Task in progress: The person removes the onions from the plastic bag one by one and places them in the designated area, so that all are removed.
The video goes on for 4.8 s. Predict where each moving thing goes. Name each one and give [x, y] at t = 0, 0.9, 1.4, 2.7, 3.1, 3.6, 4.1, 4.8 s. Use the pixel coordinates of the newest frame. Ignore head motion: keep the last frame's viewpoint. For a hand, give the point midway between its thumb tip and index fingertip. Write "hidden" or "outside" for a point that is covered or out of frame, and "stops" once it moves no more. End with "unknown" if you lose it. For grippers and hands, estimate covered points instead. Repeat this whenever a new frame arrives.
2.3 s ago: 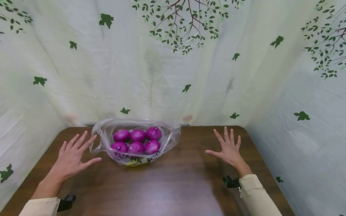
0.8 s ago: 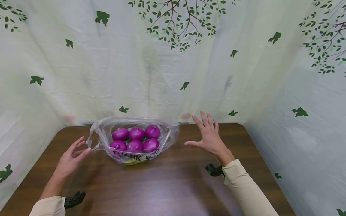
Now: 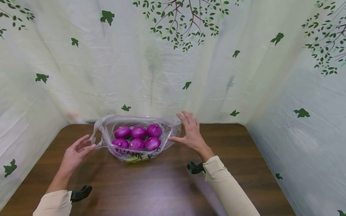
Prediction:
right hand: [168, 126] [154, 131] [147, 134] [144, 139] [145, 140] [144, 140] [144, 142] [145, 145]

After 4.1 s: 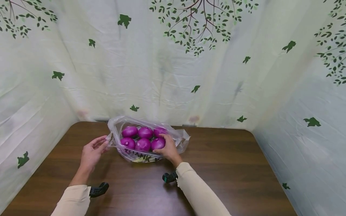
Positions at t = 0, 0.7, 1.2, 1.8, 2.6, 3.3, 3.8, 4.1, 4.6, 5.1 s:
purple onion: [158, 144] [158, 145] [158, 145] [160, 143] [168, 139] [184, 135] [192, 135] [197, 135] [202, 139] [204, 147]
right hand: [151, 142] [152, 145] [153, 144] [154, 142] [162, 139] [177, 135] [186, 135] [192, 135] [197, 139] [198, 147]

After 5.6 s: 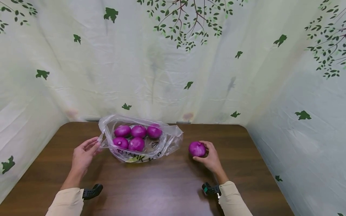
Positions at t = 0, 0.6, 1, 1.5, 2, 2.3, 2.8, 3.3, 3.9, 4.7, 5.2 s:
right hand: [191, 150] [193, 151] [193, 150] [195, 148] [195, 147] [195, 147] [196, 144] [192, 137] [180, 129] [153, 130] [143, 133]

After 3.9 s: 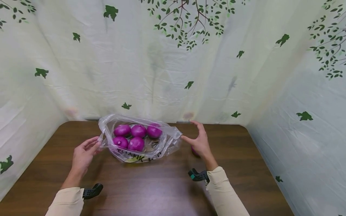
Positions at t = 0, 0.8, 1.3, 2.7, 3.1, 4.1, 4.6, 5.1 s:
right hand: [180, 129] [153, 130] [143, 133] [130, 141] [130, 142] [130, 145] [130, 142] [132, 138]

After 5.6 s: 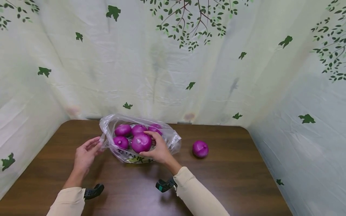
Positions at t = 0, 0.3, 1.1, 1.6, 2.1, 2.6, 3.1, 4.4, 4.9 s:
purple onion: [142, 143] [148, 144] [156, 142] [168, 138] [179, 135] [189, 134] [198, 134] [214, 140] [218, 143]
right hand: [137, 142] [143, 143] [152, 142] [164, 137] [174, 135] [185, 134] [195, 134] [210, 139] [215, 142]

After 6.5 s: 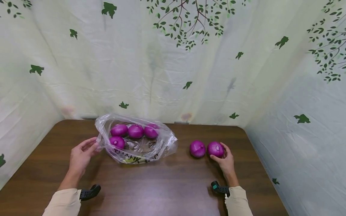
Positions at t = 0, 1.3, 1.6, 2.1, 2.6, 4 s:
right hand: [211, 149] [210, 150] [210, 149] [212, 148] [211, 146] [190, 139]

